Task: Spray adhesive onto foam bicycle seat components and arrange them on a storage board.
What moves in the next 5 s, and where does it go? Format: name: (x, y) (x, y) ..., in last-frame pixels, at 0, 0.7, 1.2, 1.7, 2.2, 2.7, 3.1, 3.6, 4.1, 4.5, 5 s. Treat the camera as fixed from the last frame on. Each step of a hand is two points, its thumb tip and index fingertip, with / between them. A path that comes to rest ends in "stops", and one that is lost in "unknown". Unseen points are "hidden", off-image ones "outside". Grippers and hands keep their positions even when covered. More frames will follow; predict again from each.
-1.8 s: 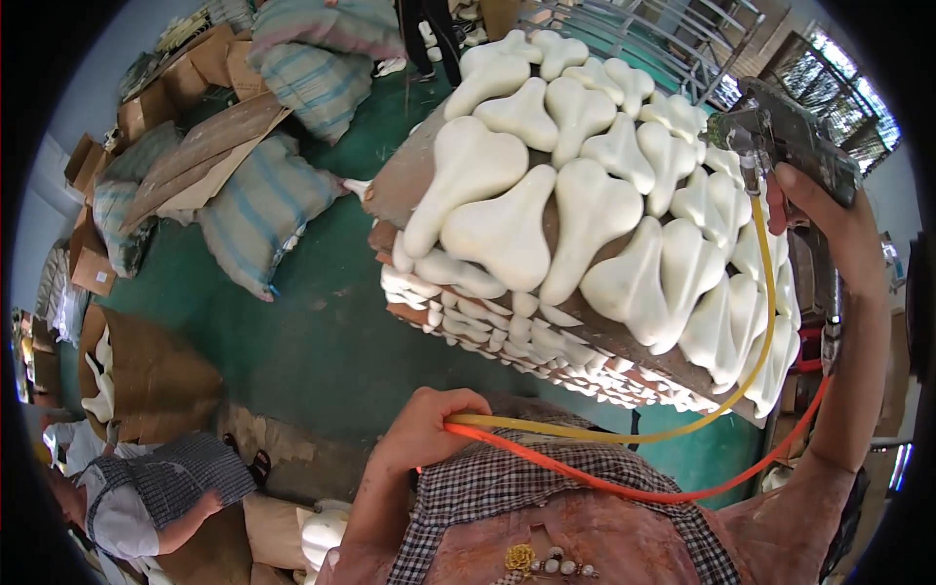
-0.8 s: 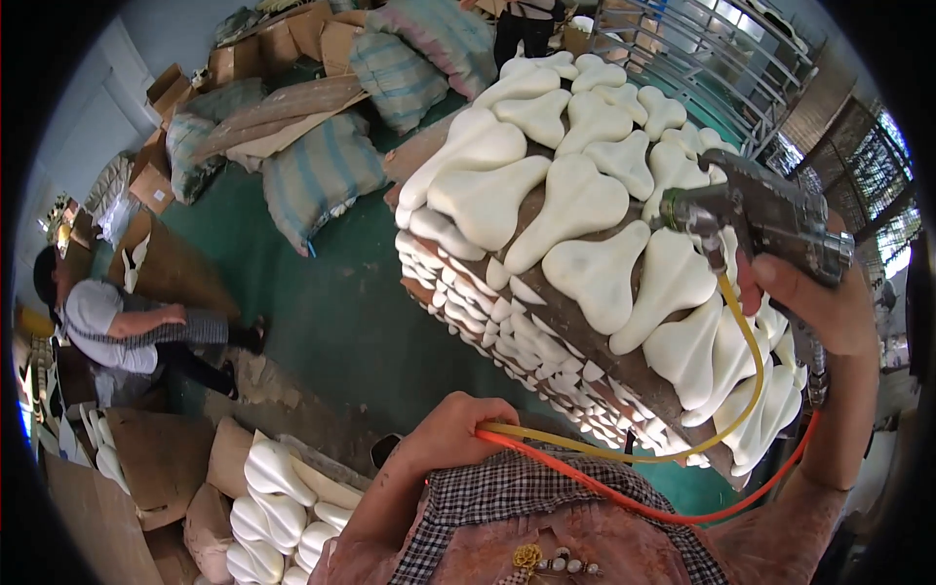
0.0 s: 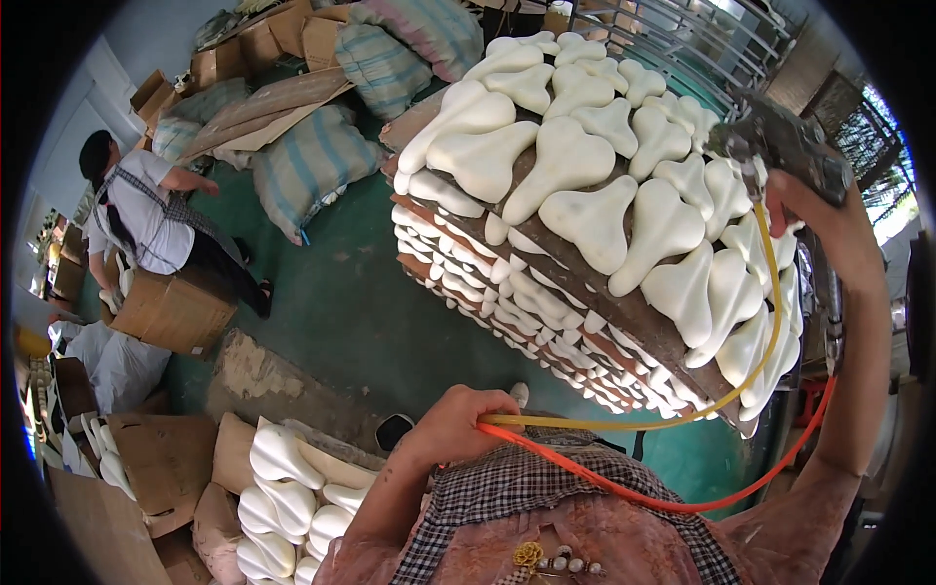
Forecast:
metal spray gun: (782, 146) (798, 197) (817, 152) (836, 211) (859, 349) (879, 276) (861, 219) (864, 226) (870, 383) (871, 389) (891, 286)
yellow and orange hoses: (607, 453) (649, 455) (716, 397) (722, 432) (714, 518) (758, 480) (782, 432) (775, 460) (744, 537) (753, 537) (787, 488)
left hand: (514, 433)/(514, 416) (546, 434)/(548, 413) (607, 399)/(605, 384) (614, 430)/(613, 415) (620, 496)/(616, 481) (657, 468)/(655, 454) (690, 439)/(685, 427) (691, 460)/(684, 448) (657, 521)/(653, 509) (669, 523)/(669, 510) (705, 483)/(702, 473)
right hand: (769, 182)/(771, 173) (791, 235)/(787, 213) (807, 168)/(807, 171) (824, 239)/(820, 225) (844, 384)/(843, 354) (867, 298)/(864, 289) (853, 237)/(849, 226) (856, 241)/(854, 230) (856, 406)/(859, 381) (852, 423)/(862, 375) (878, 299)/(875, 302)

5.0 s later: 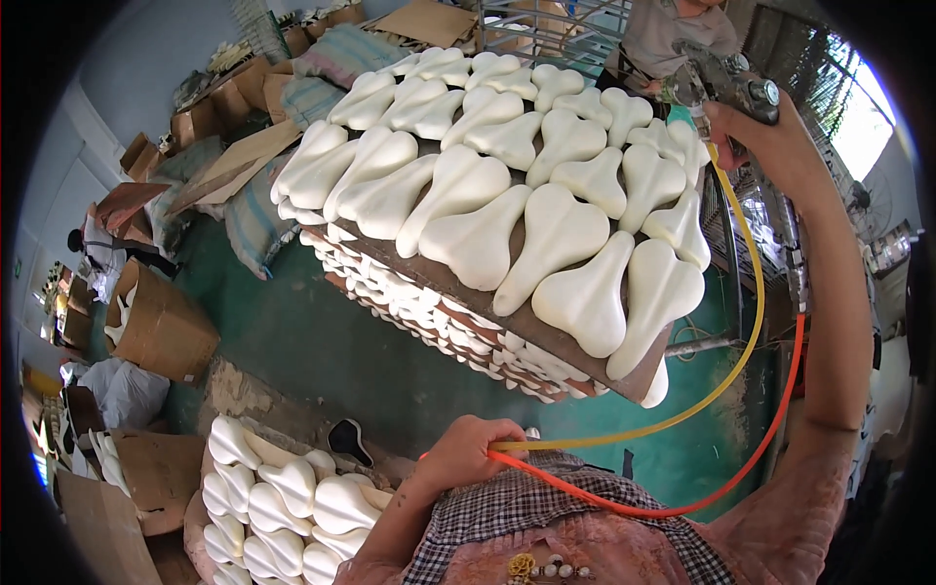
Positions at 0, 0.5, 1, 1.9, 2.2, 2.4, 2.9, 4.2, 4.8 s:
metal spray gun: (727, 88) (737, 181) (721, 376) (800, 142) (784, 194) (790, 243) (761, 397) (844, 265) (864, 413)
yellow and orange hoses: (622, 468) (590, 514) outside (700, 502) (679, 523) (660, 552) outside (697, 560) outside
left hand: (522, 454)/(519, 441) (504, 485)/(501, 470) (474, 529)/(482, 515) (595, 492)/(593, 478) (584, 507)/(583, 492) (568, 529)/(570, 516) (532, 577)/(538, 564) (587, 543)/(586, 530) (567, 569)/(574, 557)
right hand: (706, 116)/(719, 132) (717, 242)/(715, 223) (671, 456)/(694, 365) (783, 161)/(786, 182) (774, 225)/(774, 239) (779, 276)/(774, 277) (723, 451)/(735, 416) (823, 300)/(820, 298) (827, 450)/(831, 432)

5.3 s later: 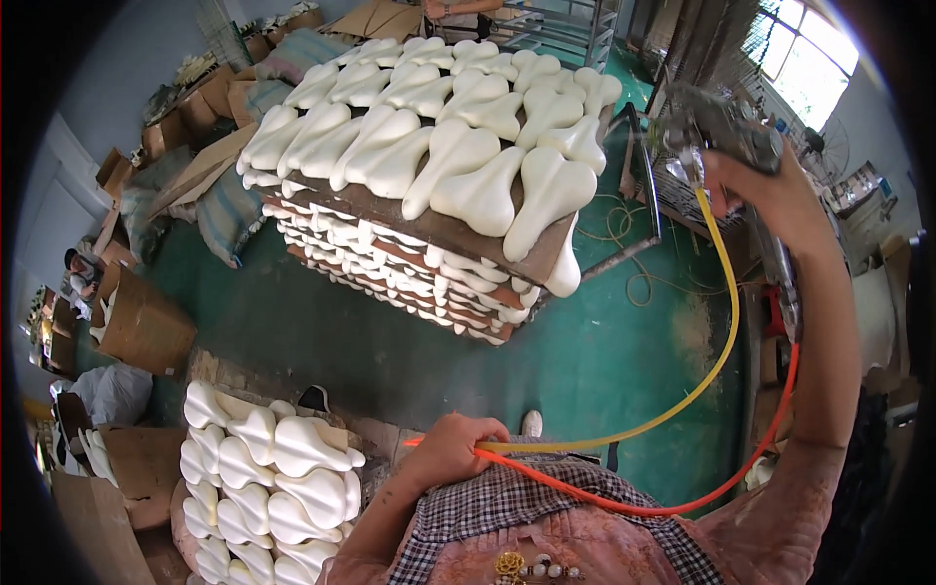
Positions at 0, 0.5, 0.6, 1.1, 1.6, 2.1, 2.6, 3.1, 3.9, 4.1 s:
metal spray gun: (724, 129) (712, 64) (703, 79) (759, 123) (783, 221) (771, 291) (723, 222) (596, 392) (651, 439) (675, 410)
yellow and orange hoses: (614, 468) (659, 397) (661, 394) (673, 438) (647, 495) (626, 538) (624, 495) (612, 492) (656, 543) (677, 517)
left hand: (501, 453)/(505, 438) (548, 416)/(541, 406) (549, 416)/(543, 405) (561, 433)/(557, 421) (534, 470)/(537, 455) (522, 493)/(527, 479) (541, 494)/(544, 480) (551, 530)/(546, 519) (605, 567)/(603, 555) (642, 535)/(641, 519)
right hand: (703, 156)/(710, 162) (691, 85)/(702, 96) (691, 101)/(700, 110) (746, 140)/(752, 156) (763, 248)/(770, 236) (750, 333)/(753, 295) (735, 248)/(728, 247) (594, 389)/(587, 390) (643, 454)/(640, 457) (670, 422)/(667, 424)

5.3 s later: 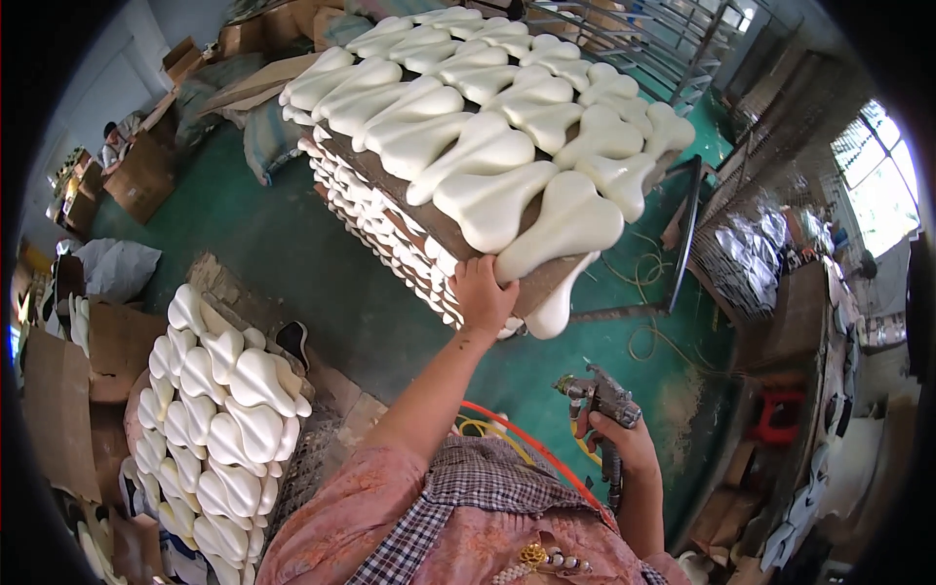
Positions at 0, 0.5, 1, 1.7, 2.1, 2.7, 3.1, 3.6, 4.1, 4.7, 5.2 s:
metal spray gun: (605, 398) (603, 344) (609, 293) (331, 152) (322, 151) (336, 167) stops
yellow and orange hoses: (534, 446) (544, 371) (517, 328) (285, 199) (284, 183) (300, 187) (304, 183) (300, 183) (303, 180) (306, 178) (298, 182)
white foam bicycle seat: (565, 224) (566, 230) (431, 200) (224, 117) (272, 81) (300, 75) (322, 66) (317, 72) (312, 78) (315, 92) (307, 88)
left hand: (512, 284)/(493, 260) (531, 301)/(510, 276) (320, 224)/(314, 212) (193, 111)/(194, 114) (254, 51)/(262, 52) (312, 43)/(317, 46) (339, 48)/(343, 53) unknown
right hand: (593, 416)/(587, 394) (597, 364)/(586, 339) (613, 315)/(587, 287) (321, 156)/(333, 164) (313, 156)/(318, 162) (325, 169)/(331, 177) (325, 170)/(332, 176) (323, 171)/(325, 178) stops

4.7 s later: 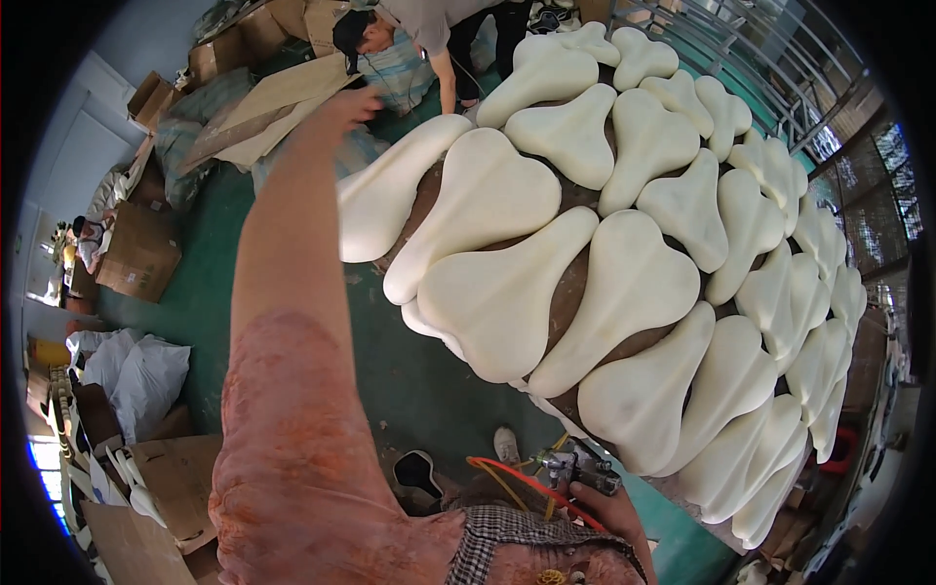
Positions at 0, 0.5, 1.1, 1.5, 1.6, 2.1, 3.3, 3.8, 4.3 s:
metal spray gun: (582, 468) (574, 472) (573, 475) (580, 476) (579, 475) (582, 471) (609, 490) (604, 491) (603, 523)
yellow and orange hoses: (526, 483) (515, 491) (523, 494) (530, 497) (529, 496) (528, 486) (552, 498) (546, 495) (587, 561)
white foam bicycle seat: (388, 190) (367, 182) (375, 176) (386, 179) (385, 176) (405, 174) stops
white foam bicycle seat: hidden hidden hidden (319, 124) (319, 124) (319, 124) (319, 124) (313, 86) (468, 161)
left hand: (367, 93)/(366, 116) (341, 183)/(335, 189) (361, 237)/(339, 202) (386, 241)/(380, 200) (384, 242)/(381, 201) (308, 193)/(339, 189) (325, 77)/(316, 99) (283, 124)/(236, 112) (223, 158)/(202, 137)
right hand: (572, 488)/(566, 479) (565, 489)/(558, 486) (563, 494)/(559, 486) (566, 496)/(562, 486) (568, 494)/(564, 485) (567, 491)/(565, 480) (595, 510)/(594, 493) (590, 510)/(588, 498) (592, 538)/(593, 519)

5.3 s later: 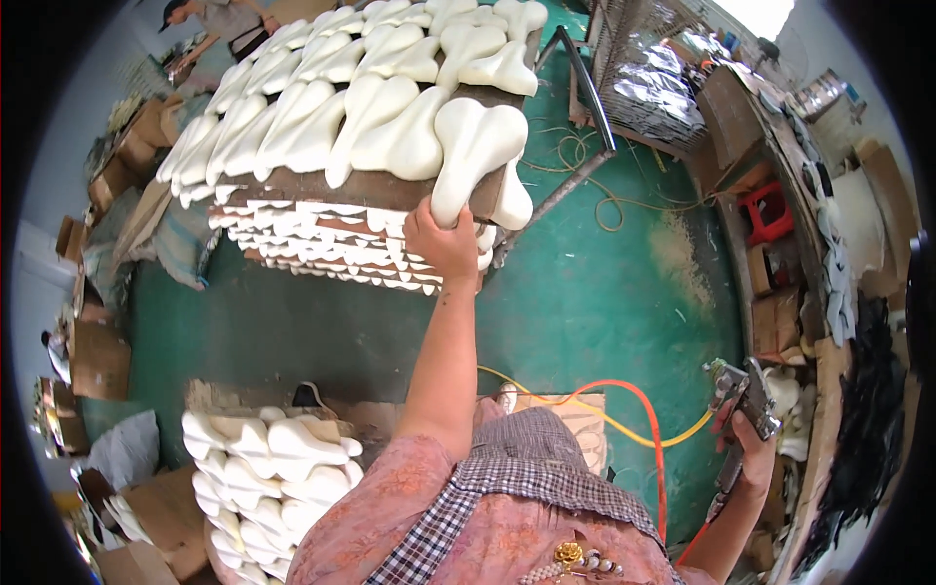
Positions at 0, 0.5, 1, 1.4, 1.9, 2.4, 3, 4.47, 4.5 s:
metal spray gun: (746, 398) (783, 264) (788, 175) (650, 173) (534, 124) (554, 114) (712, 77) outside outside
yellow and orange hoses: (632, 412) (685, 342) (690, 352) (638, 366) (597, 268) (619, 261) (692, 237) (595, 17) (591, 16)
white foam bicycle seat: (472, 151) (490, 143) (511, 149) (516, 161) (484, 127) (486, 126) (431, 152) stops
brown storage board: (373, 88) (373, 88) (373, 88) (373, 88) (373, 88) (373, 88) (373, 88) (339, 94) (338, 89)
left hand: (468, 208)/(439, 199) (470, 211)/(417, 209) (469, 212)/(419, 209) (451, 210)/(400, 209) (460, 219)/(425, 179) (470, 217)/(435, 203) (441, 310)/(432, 309) (505, 118)/(478, 121) (507, 111)/(480, 114)
right hand: (737, 413)/(732, 399) (789, 284)/(767, 254) (796, 210)/(763, 160) (648, 203)/(628, 184) (535, 139)/(526, 117) (552, 124)/(549, 128) (709, 99)/(701, 105) outside outside

